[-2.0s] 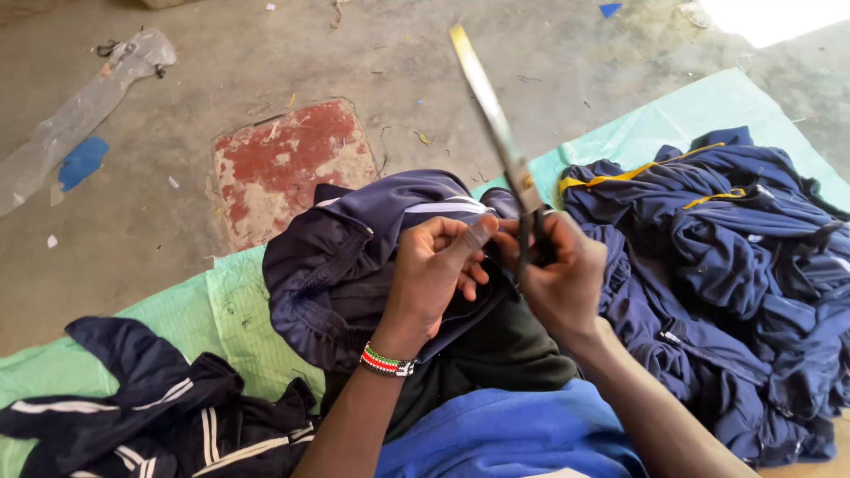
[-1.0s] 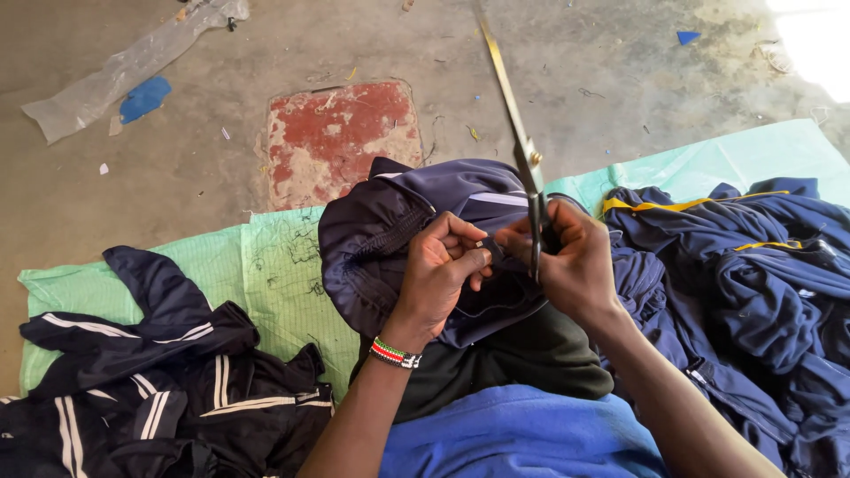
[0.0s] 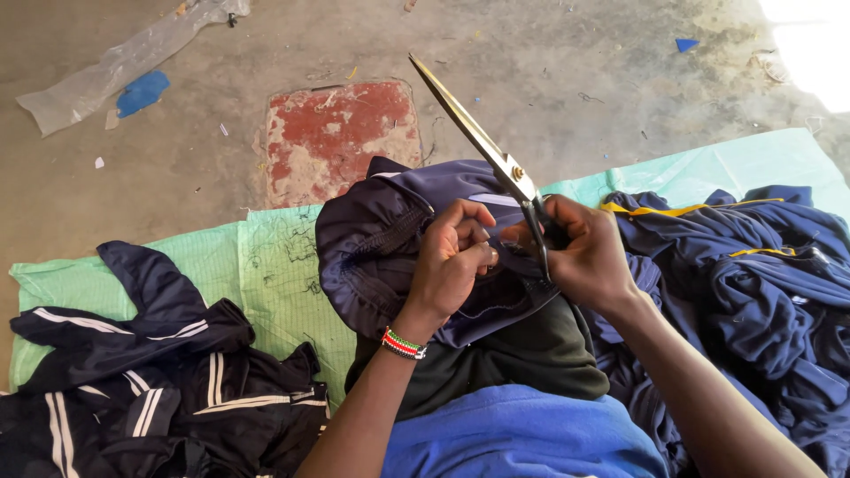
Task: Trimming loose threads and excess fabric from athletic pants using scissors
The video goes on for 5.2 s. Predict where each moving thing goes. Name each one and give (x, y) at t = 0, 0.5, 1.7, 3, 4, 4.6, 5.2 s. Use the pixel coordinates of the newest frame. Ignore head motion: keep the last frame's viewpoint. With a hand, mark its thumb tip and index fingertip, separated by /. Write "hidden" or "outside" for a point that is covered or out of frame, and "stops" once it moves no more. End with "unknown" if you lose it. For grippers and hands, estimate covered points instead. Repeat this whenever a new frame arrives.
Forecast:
large metal scissors with black handles: (513, 174) (495, 162) (615, 261) (580, 246) (463, 408) (532, 407) (532, 407)
navy athletic pants with white stripe: (405, 232) (407, 233) (405, 244) (400, 245) (448, 237) (492, 261) (471, 279)
left hand: (494, 255)/(494, 225) (512, 248)/(505, 244) (481, 231)/(482, 233) (473, 228)/(476, 231) (558, 292)/(576, 242) (455, 286)/(456, 287) (536, 403)/(530, 403)
right hand: (507, 241)/(528, 241) (518, 222)/(537, 225) (657, 324)/(715, 300) (649, 290)/(663, 270) (548, 411)/(544, 393) (627, 292)/(610, 294) (608, 262)/(604, 252)

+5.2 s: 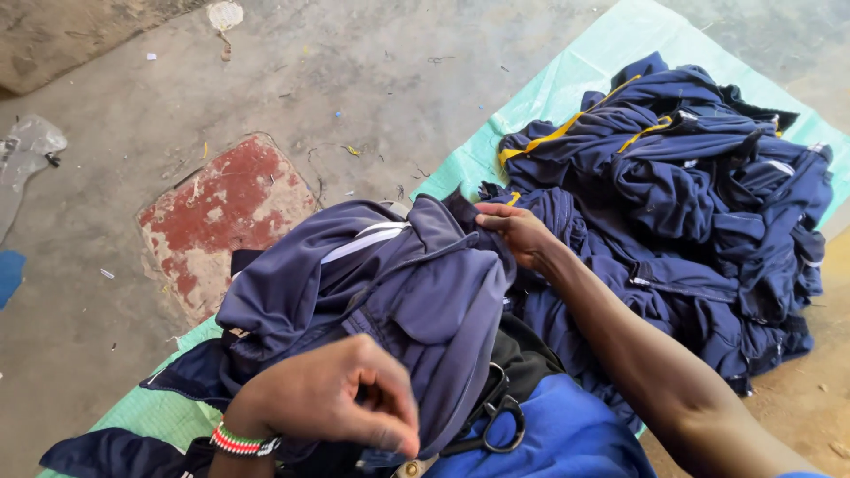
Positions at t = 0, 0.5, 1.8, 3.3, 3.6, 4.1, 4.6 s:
navy athletic pants with white stripe: (372, 299) (361, 296) (329, 302) (263, 335) (283, 316) stops
left hand: (406, 450)/(406, 447) (483, 179)/(482, 193) (198, 388)/(234, 384) (267, 365)/(286, 397) (267, 357)/(294, 385) (283, 337)/(316, 370) (303, 353)/(340, 374)
right hand: (483, 218)/(477, 209) (489, 204)/(487, 192) (395, 408)/(387, 401) (333, 378)/(304, 347) (335, 347)/(340, 336) (323, 382)/(331, 374) (333, 370)/(348, 370)

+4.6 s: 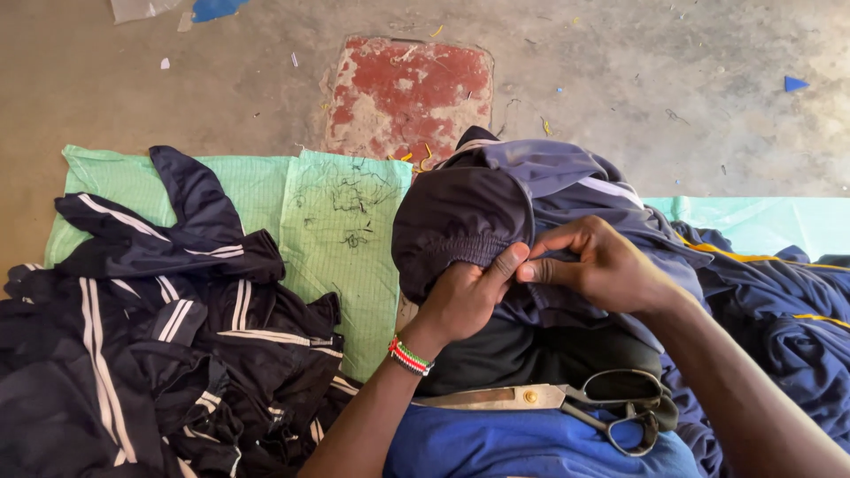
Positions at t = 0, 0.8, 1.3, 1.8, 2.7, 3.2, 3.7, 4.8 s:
navy athletic pants with white stripe: (538, 212) (557, 213) (610, 226) (567, 223) (118, 189) (11, 345) (119, 307) (119, 307)
left hand: (514, 249)/(519, 288) (504, 249)/(511, 276) (517, 289)/(506, 291) (279, 227)/(271, 249) outside (211, 317)/(185, 323) (404, 346)/(398, 344) (528, 186)/(551, 175)
right hand: (524, 281)/(531, 291) (505, 279)/(518, 264) (671, 171)/(664, 182) (849, 198)/(834, 200) (576, 180)/(577, 180) (617, 233)/(622, 241) (680, 275)/(687, 276) outside

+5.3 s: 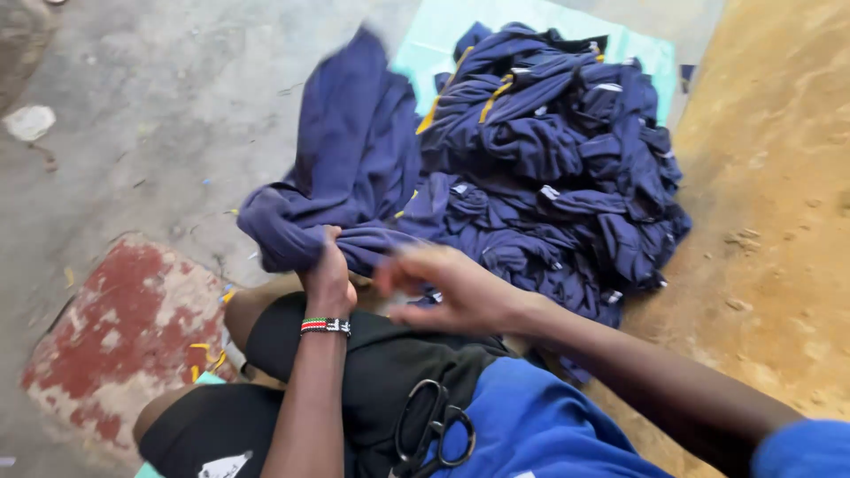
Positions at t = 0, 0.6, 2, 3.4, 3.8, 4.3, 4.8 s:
large metal scissors with black handles: (425, 438) outside (493, 292) (225, 328) (235, 247) (317, 186) (306, 187)
navy athletic pants with yellow trim: (339, 179) (338, 236) (340, 239) outside (200, 435) (206, 367) (203, 370)
left hand: (359, 229)/(338, 216) (303, 233)/(296, 236) (290, 238)/(279, 245) outside (202, 347)/(199, 341) (267, 241)/(271, 240) (276, 230)/(280, 227)
right hand: (399, 326)/(385, 287) (425, 445)/(420, 430) (500, 310)/(523, 328) (285, 409)/(274, 368) (282, 362)/(282, 339) (273, 265)/(299, 257) (276, 270)/(302, 247)

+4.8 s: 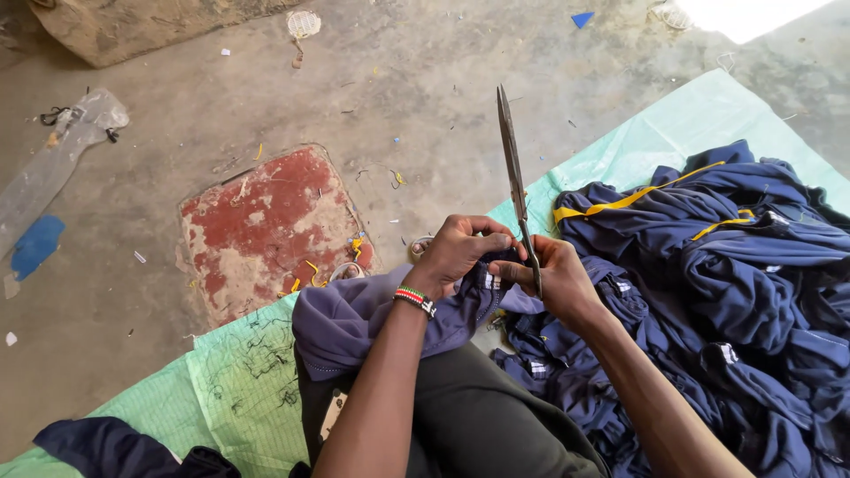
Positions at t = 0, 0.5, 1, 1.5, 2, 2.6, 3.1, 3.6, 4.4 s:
large metal scissors with black handles: (519, 202) (539, 233) (554, 254) (557, 248) (490, 244) (460, 246) (499, 203) (512, 251) (523, 275)
navy athletic pants with yellow trim: (379, 312) (375, 306) (375, 310) (382, 309) (372, 310) (355, 307) (360, 306) (360, 317) (368, 319)
left hand: (508, 238)/(510, 237) (456, 212)/(465, 217) (469, 222)/(469, 225) (446, 221)/(454, 209) (460, 277)/(458, 282) (438, 300)/(432, 305) (463, 272)/(469, 265) (447, 261)/(451, 263) (449, 261)/(448, 266)
right hand: (487, 272)/(520, 266) (538, 289)/(574, 284) (580, 311)/(621, 291) (577, 297)/(618, 283) (480, 297)/(490, 291) (449, 293)/(452, 287) (467, 258)/(486, 254) (523, 303)/(554, 297) (582, 307)/(578, 296)

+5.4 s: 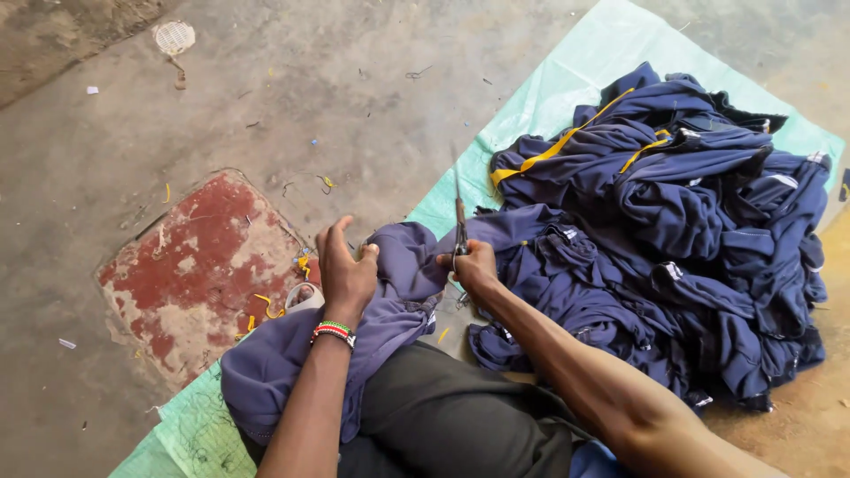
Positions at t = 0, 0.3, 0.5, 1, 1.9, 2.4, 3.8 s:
large metal scissors with black handles: (460, 215) (421, 241) (415, 284) (578, 227) (571, 243) (618, 205) (541, 278)
navy athletic pants with yellow trim: (365, 325) (324, 347) (345, 321) (369, 320) (396, 299) (389, 296) (379, 303)
left hand: (372, 248)/(352, 219) (424, 237)/(436, 226) (492, 268)/(474, 273) (508, 309)/(512, 309) (526, 262)/(534, 248) (540, 260)/(540, 258) (508, 255)/(502, 260)
right hand: (433, 259)/(450, 258) (407, 326)/(435, 311) (419, 357)/(440, 347) (540, 258)/(552, 279) (546, 276)/(563, 295) (569, 233)/(589, 245) (536, 326)/(557, 333)

